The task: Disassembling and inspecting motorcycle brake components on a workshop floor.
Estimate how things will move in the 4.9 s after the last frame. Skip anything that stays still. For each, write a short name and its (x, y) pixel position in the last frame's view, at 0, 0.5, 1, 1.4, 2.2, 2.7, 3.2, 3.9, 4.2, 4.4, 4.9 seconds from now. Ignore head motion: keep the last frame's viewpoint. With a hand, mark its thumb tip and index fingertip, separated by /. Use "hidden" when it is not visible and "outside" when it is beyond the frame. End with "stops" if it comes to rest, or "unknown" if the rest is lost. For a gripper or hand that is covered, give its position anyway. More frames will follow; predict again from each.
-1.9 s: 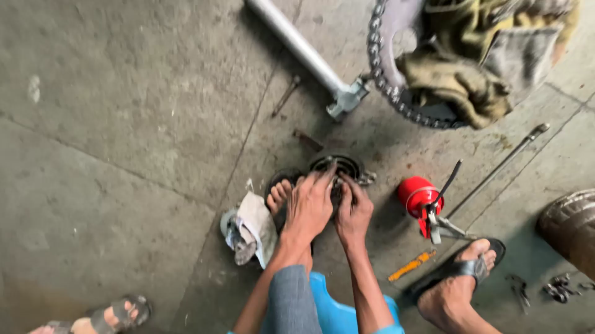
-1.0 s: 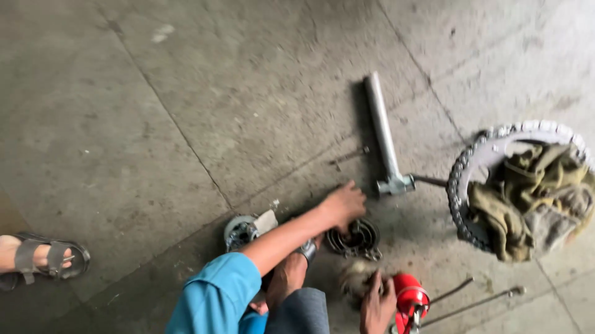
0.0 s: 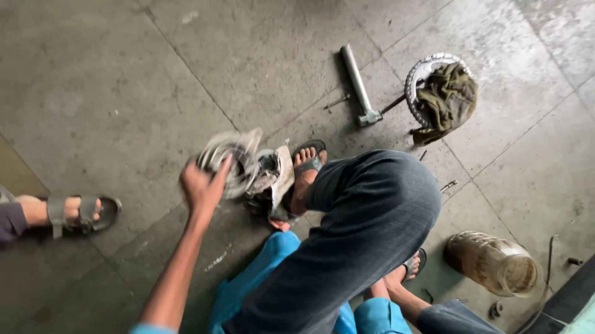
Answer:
round metal brake backing plate: (229, 165) (200, 267) (182, 223) (186, 131) (371, 167) (359, 161) (363, 157) stops
pair of curved brake shoes with springs: hidden hidden hidden (364, 216) (364, 216) (364, 216) (387, 181) (380, 136) stops
dirty whitish rag: (275, 183) (268, 175) (251, 204) (318, 217) (364, 130) stops
left hand: (229, 158)/(212, 172) (193, 262)/(185, 278) (174, 217)/(170, 224) (163, 127)/(172, 93) (390, 160)/(382, 150) (366, 156)/(364, 136) (369, 151)/(366, 134) (374, 148)/(367, 142) (375, 143)/(362, 140) (370, 145)/(356, 148) (369, 146)/(359, 146)
right hand: (299, 294)/(315, 279) (251, 189)/(266, 160) (247, 197)/(248, 183) (312, 192)/(307, 194) (375, 206)/(378, 197) (373, 204)/(388, 199) (366, 195)/(394, 179) (377, 153)/(379, 144) (374, 152)/(377, 147) stops

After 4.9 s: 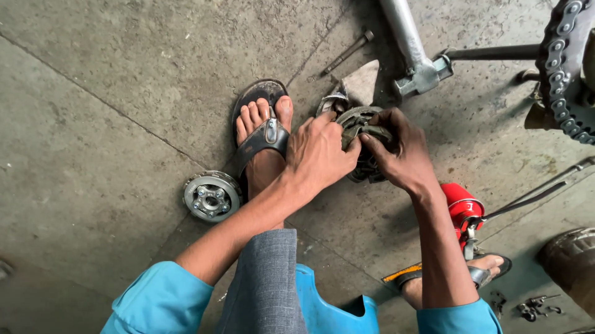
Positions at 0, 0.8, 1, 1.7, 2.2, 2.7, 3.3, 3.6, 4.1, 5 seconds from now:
pair of curved brake shoes with springs: (366, 147) (370, 138) (367, 143) (371, 149) (369, 153) (360, 163) (348, 149) (347, 158) (348, 153) (336, 170)
left hand: (358, 139)/(340, 136) (368, 122)/(346, 126) (368, 124)/(347, 126) (366, 128)/(362, 107) (361, 136)/(369, 108) (362, 134)/(365, 113) (359, 132)/(365, 119) (358, 132)/(363, 119) (357, 129)/(361, 109) (348, 144)/(351, 122)
right hand: (367, 137)/(377, 125) (384, 116)/(379, 108) (383, 117)/(377, 113) (382, 123)/(379, 120) (367, 126)/(383, 127) (375, 122)/(383, 128) (378, 128)/(381, 127) (378, 118)/(375, 120) (381, 102)/(382, 128) (382, 124)/(385, 145)

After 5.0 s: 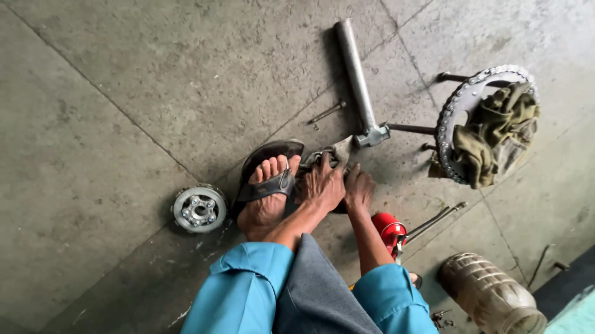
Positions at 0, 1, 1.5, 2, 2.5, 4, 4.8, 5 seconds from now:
round metal brake backing plate: (335, 186) (335, 186) (335, 186) (335, 186) (353, 168) (341, 165) stops
pair of curved brake shoes with springs: (340, 188) (341, 188) (344, 186) (344, 183) (356, 177) (340, 166) (332, 169) (330, 167)
left hand: (343, 171)/(345, 156) (353, 177)/(349, 160) (353, 164)/(350, 158) (358, 177)/(353, 154) (360, 161)/(350, 136) (352, 163)/(347, 147) (337, 162)/(330, 146) (335, 159)/(326, 140)
right hand: (356, 160)/(353, 175) (374, 165)/(369, 170) (354, 200)/(359, 193) (356, 192)/(363, 187) (349, 193)/(367, 183) (358, 150)/(344, 161) (353, 141)/(342, 158) (352, 140)/(343, 155)

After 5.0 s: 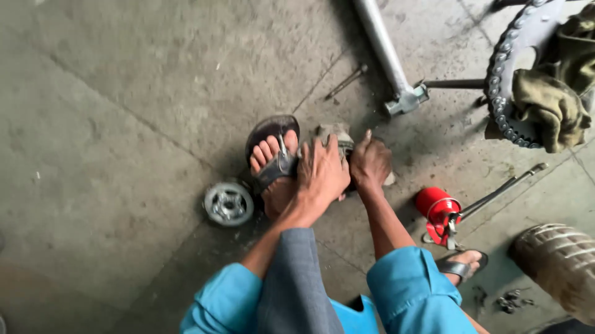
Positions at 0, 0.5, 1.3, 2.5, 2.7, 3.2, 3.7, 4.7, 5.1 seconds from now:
pair of curved brake shoes with springs: (346, 166) (346, 171) (346, 169) (360, 174) (357, 170) (360, 170) (362, 173) stops
left hand: (345, 159)/(332, 140) (344, 160)/(331, 134) (341, 150)/(330, 145) (369, 173)/(355, 163) (361, 169)/(352, 163) (356, 161)/(352, 147) (368, 161)/(367, 152) (360, 152)/(364, 148) (365, 160)/(364, 152)
right hand: (368, 131)/(364, 148) (366, 131)/(364, 150) (367, 127)/(364, 151) (389, 156)/(382, 153) (375, 141)/(370, 151) (364, 167)/(369, 153) (372, 162)/(377, 154) (373, 160)/(373, 153) (369, 157)/(371, 157)

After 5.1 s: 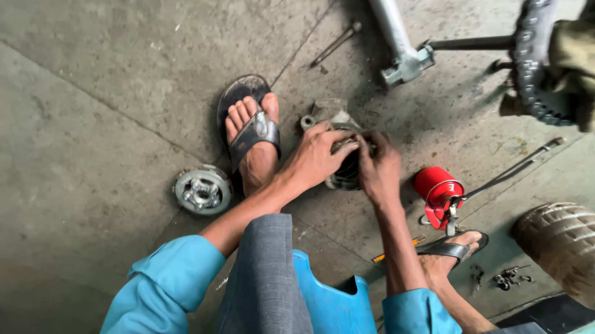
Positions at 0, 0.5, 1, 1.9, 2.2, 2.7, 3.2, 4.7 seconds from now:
left hand: (352, 142)/(353, 133) (349, 143)/(338, 145) (351, 144)/(331, 130) (351, 145)/(355, 126) (338, 143)/(343, 127) (342, 140)/(343, 127) (332, 145)/(332, 140) (332, 177)/(324, 149)
right hand: (358, 138)/(361, 138) (350, 138)/(357, 134) (354, 142)/(359, 132) (359, 141)/(365, 141) (358, 143)/(369, 137) (364, 142)/(371, 140) (356, 179)/(369, 177) (368, 150)/(373, 162)

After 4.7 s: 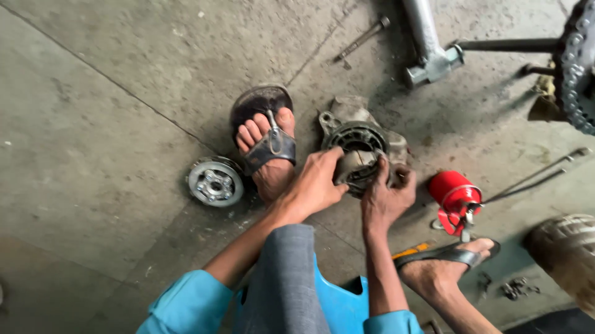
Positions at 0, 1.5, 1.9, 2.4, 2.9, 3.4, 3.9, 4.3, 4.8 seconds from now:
pair of curved brake shoes with springs: (362, 171) (355, 161) (351, 174) (355, 174) (352, 170) (348, 173) (354, 177) (352, 168) (366, 151)
left hand: (346, 184)/(340, 154) (339, 164)/(335, 144) (340, 166)/(333, 148) (336, 168)/(347, 140) (338, 165)/(345, 141) (339, 166)/(342, 140) (345, 177)/(338, 142) (341, 193)/(330, 145) (339, 159)/(347, 129)
right hand: (384, 158)/(388, 171) (375, 153)/(379, 159) (341, 187)/(362, 171) (349, 185)/(366, 175) (352, 183)/(383, 169) (346, 184)/(380, 158) (366, 187)/(374, 173) (354, 173)/(365, 155) (363, 160)/(378, 155)

